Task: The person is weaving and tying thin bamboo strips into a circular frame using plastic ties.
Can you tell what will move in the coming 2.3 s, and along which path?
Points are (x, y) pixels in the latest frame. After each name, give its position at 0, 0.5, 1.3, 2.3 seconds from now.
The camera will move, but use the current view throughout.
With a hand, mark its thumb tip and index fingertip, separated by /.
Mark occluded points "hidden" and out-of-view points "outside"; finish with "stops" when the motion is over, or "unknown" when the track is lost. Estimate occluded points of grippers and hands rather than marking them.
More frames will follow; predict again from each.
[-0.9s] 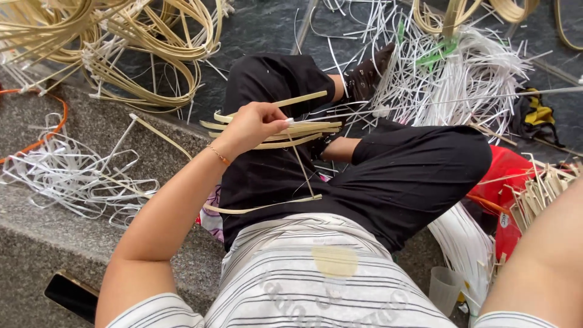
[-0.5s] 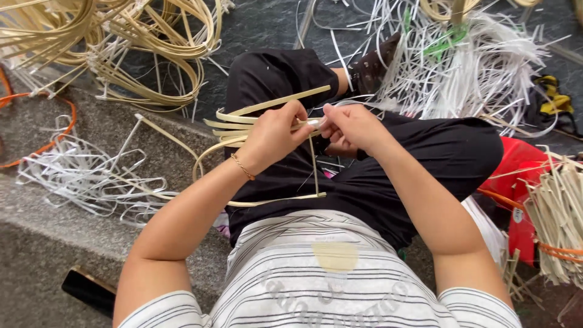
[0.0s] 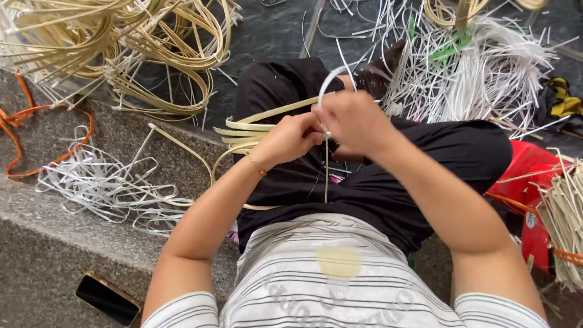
U-shaped bamboo frame with crossbar: (266, 202) (264, 199) (267, 204) (297, 186)
long white plastic tie: (328, 84) (326, 166) (395, 145) (342, 170)
left hand: (319, 139)/(319, 133) (313, 137)/(313, 128) (311, 131)/(306, 129) (316, 117)/(332, 108)
right hand: (317, 118)/(323, 121) (334, 180)/(336, 183) (526, 137)/(521, 128) (312, 138)/(309, 149)

